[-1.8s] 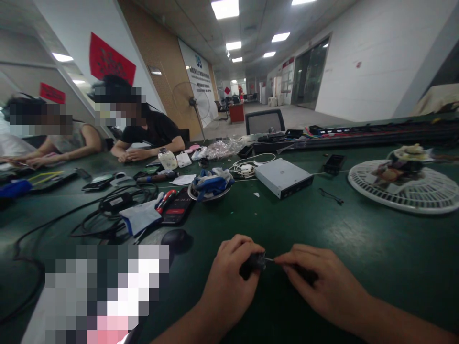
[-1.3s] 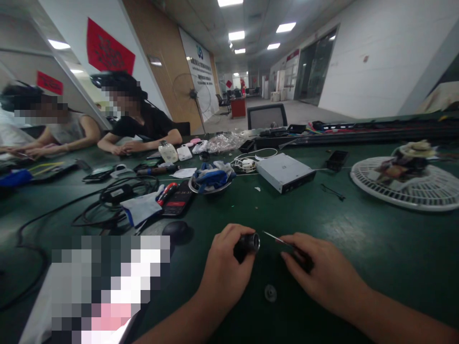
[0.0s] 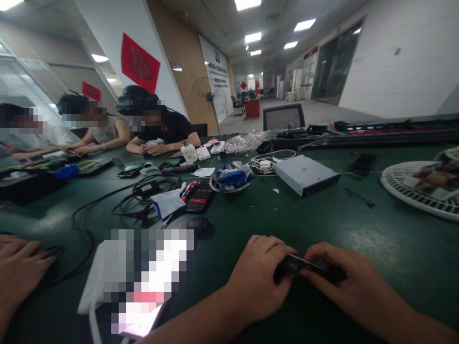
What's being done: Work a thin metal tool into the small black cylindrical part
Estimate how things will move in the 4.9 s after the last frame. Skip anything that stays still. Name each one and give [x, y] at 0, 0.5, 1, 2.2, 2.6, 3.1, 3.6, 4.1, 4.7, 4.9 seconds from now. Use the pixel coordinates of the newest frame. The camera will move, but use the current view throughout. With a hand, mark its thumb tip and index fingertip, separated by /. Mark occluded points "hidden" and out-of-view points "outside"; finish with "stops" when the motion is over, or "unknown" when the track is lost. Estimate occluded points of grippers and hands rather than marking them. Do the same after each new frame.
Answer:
small black cylindrical part: [285, 266] [288, 265] [284, 261] [298, 272] [297, 276] [269, 248] [276, 257] [271, 245] [275, 254] [284, 266]
thin screwdriver with dark handle: [317, 268] [324, 254] [322, 264] [319, 260] [315, 270] [313, 258] [313, 262] [312, 253] [316, 263] [315, 265]
small round gray cap: [297, 266] [298, 263] [300, 263] [305, 274] [292, 260] [278, 246] hidden hidden [304, 264] [299, 267]
left hand: [289, 275]/[299, 256] [288, 275]/[299, 256] [289, 270]/[296, 250] [298, 288]/[312, 269] [297, 288]/[314, 275] [268, 251]/[274, 242] [274, 258]/[286, 253] [270, 250]/[279, 239] [278, 259]/[287, 248] [292, 273]/[300, 260]
right hand: [306, 272]/[302, 268] [317, 257]/[306, 252] [307, 268]/[301, 268] [311, 266]/[312, 269] [309, 273]/[307, 263] [309, 261]/[299, 259] [311, 266]/[299, 265] [305, 271]/[309, 267] [306, 270]/[302, 269] [306, 270]/[301, 270]

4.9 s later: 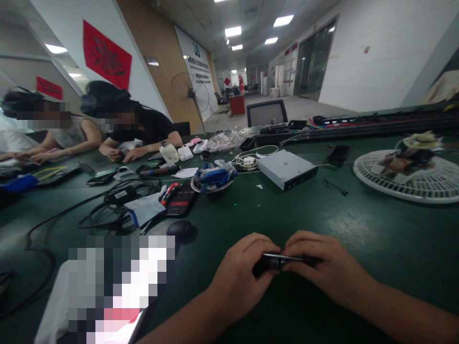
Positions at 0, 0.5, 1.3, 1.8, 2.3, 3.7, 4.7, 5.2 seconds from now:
small black cylindrical part: [265, 263] [278, 273] [254, 247] [255, 251] [256, 251] [262, 247] [262, 249] [267, 252]
thin screwdriver with dark handle: [294, 258] [296, 253] [295, 252] [292, 252] [293, 254] [289, 249] [293, 252] [296, 256]
small round gray cap: [280, 262] [273, 254] [264, 244] [267, 244] [271, 244] hidden [271, 247] [278, 249]
left hand: [273, 268]/[281, 255] [287, 287]/[294, 262] [257, 249]/[258, 239] [257, 251]/[265, 246] [260, 252]/[266, 243] [261, 253]/[272, 230] [264, 255]/[271, 233] [274, 262]/[277, 239]
right hand: [286, 264]/[282, 265] [287, 265]/[292, 264] [290, 253]/[282, 252] [292, 256]/[281, 255] [292, 261]/[282, 257] [293, 248]/[273, 235] [287, 261]/[281, 254] [288, 261]/[281, 257]

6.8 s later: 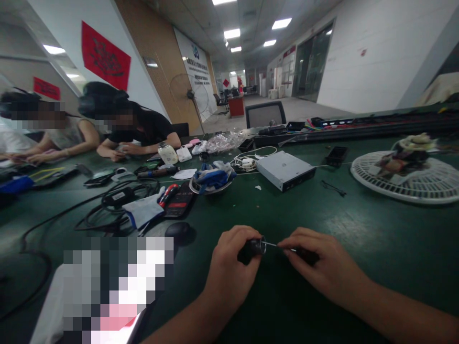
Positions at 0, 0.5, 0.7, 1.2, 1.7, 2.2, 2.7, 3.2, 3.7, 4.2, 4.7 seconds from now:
small black cylindrical part: [252, 249] [254, 250] [253, 250] [256, 250] [259, 253] [266, 253] [260, 251] [269, 261] [265, 251] [266, 249] [263, 251]
thin screwdriver with dark handle: [291, 249] [292, 248] [291, 256] [292, 251] [293, 257] [293, 254] [288, 277] [291, 257] [285, 250] [295, 231] [306, 235]
small round gray cap: [263, 246] [264, 247] [263, 248] [265, 247] [271, 252] [275, 251] hidden hidden hidden hidden hidden
left hand: [254, 249]/[260, 241] [255, 252]/[266, 241] [254, 253]/[264, 242] [258, 253]/[267, 240] [262, 255]/[270, 237] [271, 258]/[274, 235] [262, 260]/[269, 239] [277, 274]/[281, 251] [270, 261]/[273, 242] [272, 263]/[274, 241] [267, 261]/[269, 243]
right hand: [290, 253]/[277, 251] [291, 254]/[277, 251] [291, 260]/[274, 255] [292, 258]/[276, 249] [290, 260]/[277, 253] [288, 259]/[279, 251] [291, 273]/[266, 260] [292, 256]/[275, 245] [286, 256]/[283, 254] [288, 245]/[283, 240] [292, 251]/[286, 238]

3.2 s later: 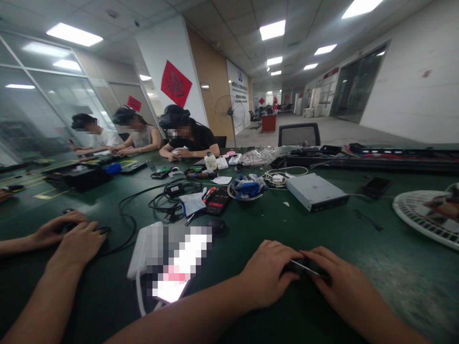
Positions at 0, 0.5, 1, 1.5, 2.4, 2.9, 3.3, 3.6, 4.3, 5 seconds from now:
small black cylindrical part: [293, 267] [290, 258] [291, 256] [288, 256] [294, 273] [294, 261] [275, 252] [280, 255] [284, 260] [287, 259]
thin screwdriver with dark handle: [313, 271] [309, 263] [321, 247] [331, 254] [317, 256] [319, 265] [308, 264] [310, 269] [311, 270] [315, 264]
left hand: [300, 280]/[305, 261] [294, 268]/[298, 252] [295, 270]/[299, 252] [291, 266]/[294, 252] [300, 278]/[308, 274] [290, 264]/[299, 254] [276, 254]/[283, 244] [278, 258]/[290, 248] [279, 261]/[298, 257] [283, 262]/[299, 256]
right hand: [315, 271]/[299, 257] [309, 268]/[307, 266] [312, 257]/[308, 252] [316, 265]/[310, 252] [304, 274]/[307, 269] [312, 262]/[306, 243] [311, 266]/[298, 259] [312, 270]/[301, 265] [310, 270]/[307, 271] [311, 263]/[308, 265]

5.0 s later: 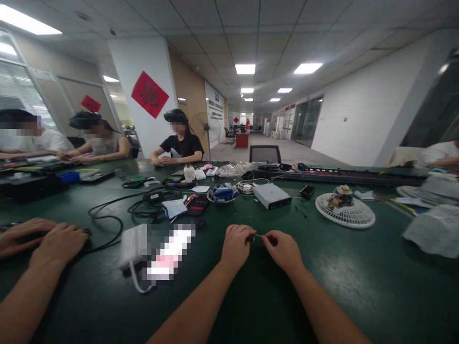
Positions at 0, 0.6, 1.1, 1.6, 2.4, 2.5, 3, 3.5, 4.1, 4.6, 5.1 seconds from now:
small black cylindrical part: [250, 237] [252, 240] [252, 238] [252, 239] [256, 241] [257, 241] [247, 230] [250, 241] [253, 245] [254, 251] [254, 249]
left hand: [248, 240]/[257, 234] [248, 240]/[258, 235] [250, 239]/[259, 234] [252, 241]/[260, 233] [255, 244]/[263, 236] [256, 244]/[263, 236] [248, 234]/[250, 223] [254, 241]/[249, 238] [256, 247]/[253, 246] stops
right hand: [264, 237]/[263, 240] [262, 240]/[265, 248] [264, 236]/[265, 243] [264, 238]/[267, 245] [265, 238]/[269, 249] [266, 237]/[269, 248] [262, 245]/[268, 247] [264, 235]/[265, 233] [258, 244]/[259, 244] [256, 251]/[258, 248] [256, 250]/[258, 247]

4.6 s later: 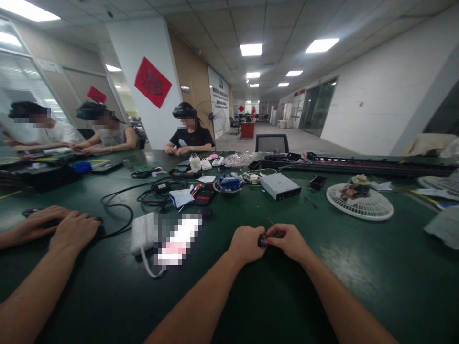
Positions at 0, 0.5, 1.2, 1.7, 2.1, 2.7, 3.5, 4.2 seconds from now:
small black cylindrical part: [262, 241] [262, 239] [262, 240] [262, 239] [255, 226] [256, 231] [254, 228] [260, 233]
thin screwdriver with dark handle: [275, 226] [276, 225] [273, 236] [271, 235] [271, 229] [270, 236] [269, 232] [278, 228]
left hand: [265, 242]/[263, 240] [264, 240]/[263, 237] [264, 240]/[262, 239] [262, 241]/[263, 239] [254, 228]/[253, 226] [256, 227]/[259, 227] [253, 228]/[253, 227] [262, 234]/[257, 233]
right hand: [264, 241]/[266, 238] [264, 239]/[266, 237] [267, 238]/[269, 238] [266, 240]/[267, 240] [270, 230]/[265, 229] [270, 238]/[265, 237] [269, 236]/[270, 236] [267, 231]/[268, 227]

